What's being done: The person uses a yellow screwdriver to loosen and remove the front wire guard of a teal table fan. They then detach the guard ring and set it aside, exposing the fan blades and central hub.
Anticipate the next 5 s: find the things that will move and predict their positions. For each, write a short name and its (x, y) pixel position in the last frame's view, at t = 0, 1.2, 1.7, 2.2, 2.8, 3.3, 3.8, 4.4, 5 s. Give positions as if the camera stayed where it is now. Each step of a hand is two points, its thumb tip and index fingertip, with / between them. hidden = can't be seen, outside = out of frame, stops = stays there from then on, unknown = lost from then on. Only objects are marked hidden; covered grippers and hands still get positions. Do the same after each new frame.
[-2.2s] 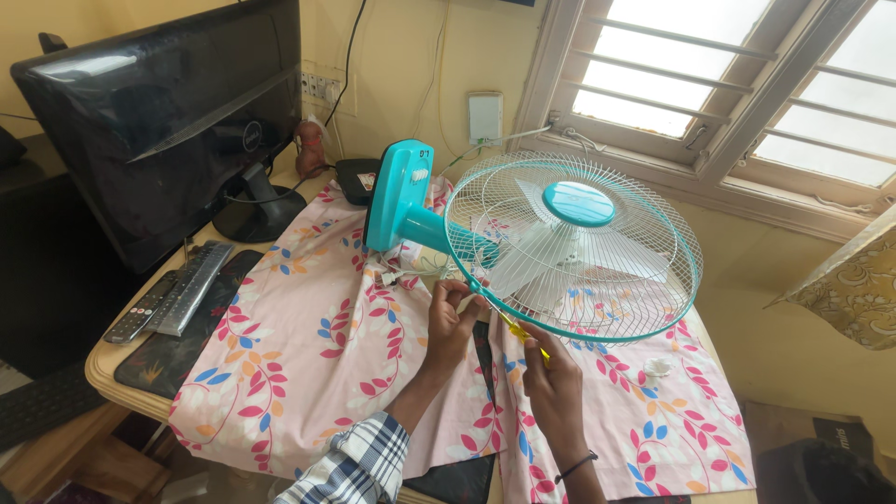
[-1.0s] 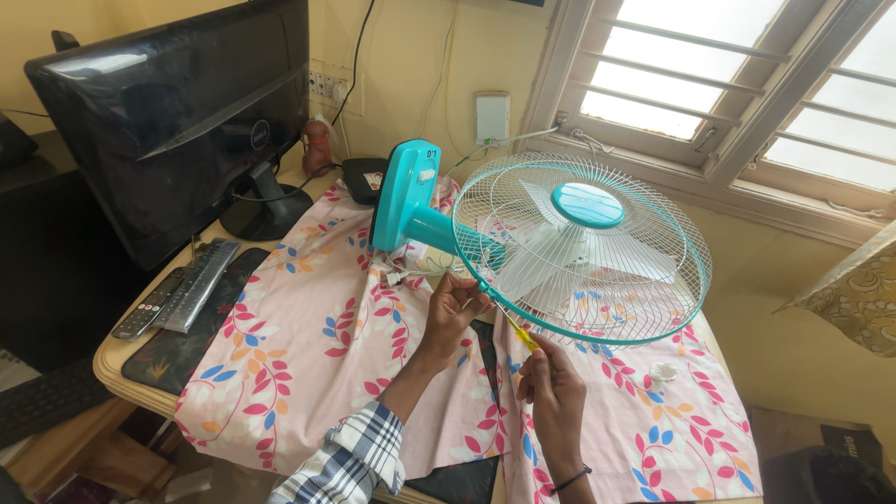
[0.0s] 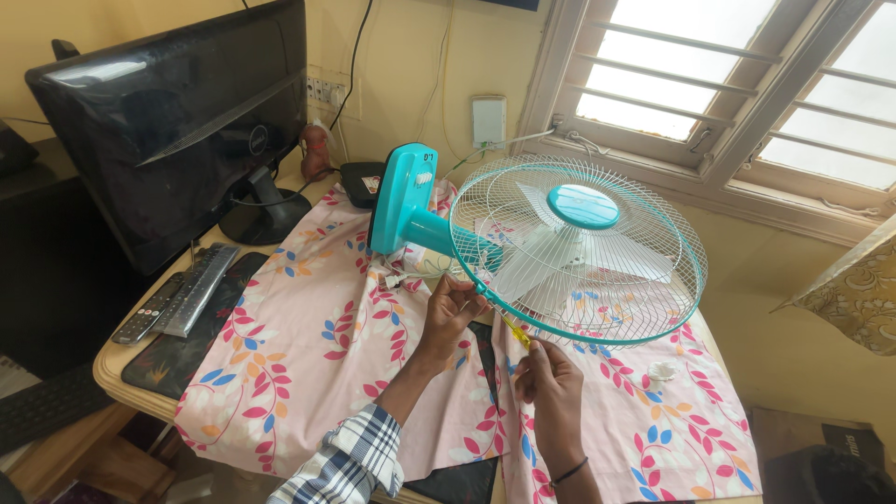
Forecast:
right hand: (538, 346)/(522, 344) (526, 346)/(529, 331) (523, 348)/(526, 328) (534, 342)/(535, 328) (527, 349)/(528, 335) (533, 344)/(533, 331) stops

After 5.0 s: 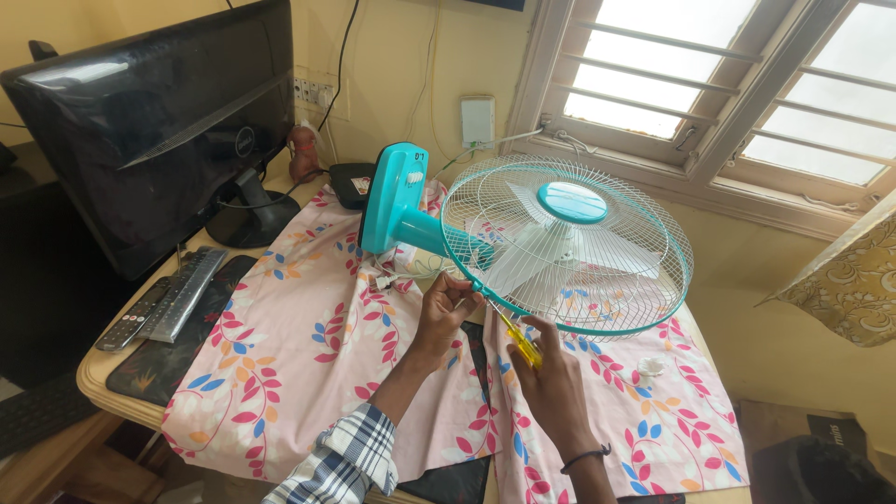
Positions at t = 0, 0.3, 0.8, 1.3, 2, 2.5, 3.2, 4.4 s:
right hand: (513, 346)/(527, 323) (527, 335)/(523, 336) (511, 347)/(528, 320) (520, 345)/(523, 325) (519, 343)/(521, 326) (523, 347)/(526, 321) (524, 352)/(529, 335) (524, 343)/(525, 331)

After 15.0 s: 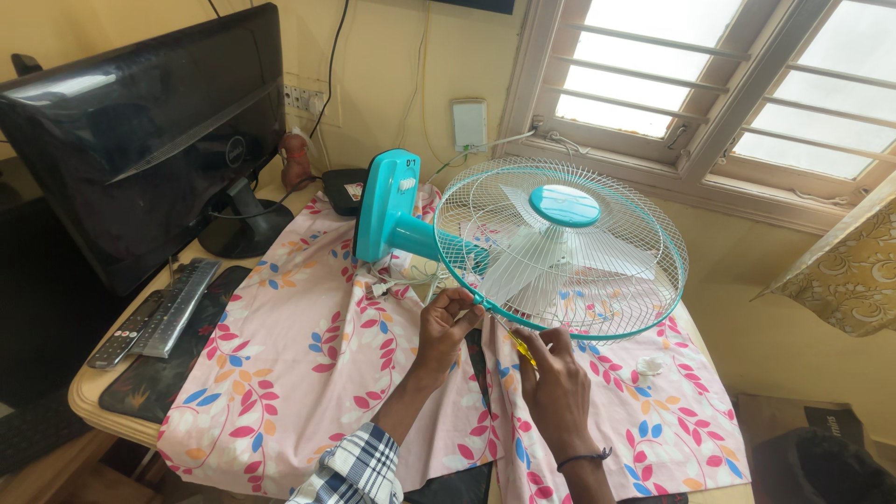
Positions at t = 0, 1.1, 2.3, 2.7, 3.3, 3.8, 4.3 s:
yellow screwdriver: (519, 346) (543, 380) (551, 409) stops
left hand: (481, 310)/(471, 300) (480, 311)/(473, 299) (490, 317)/(483, 307) (492, 320)/(484, 308) (495, 320)/(486, 310) stops
right hand: (521, 350)/(516, 330) (537, 387)/(540, 369) (502, 316)/(499, 321) (505, 320)/(502, 321) (511, 317)/(499, 331) (516, 322)/(500, 331) (517, 330)/(514, 332)

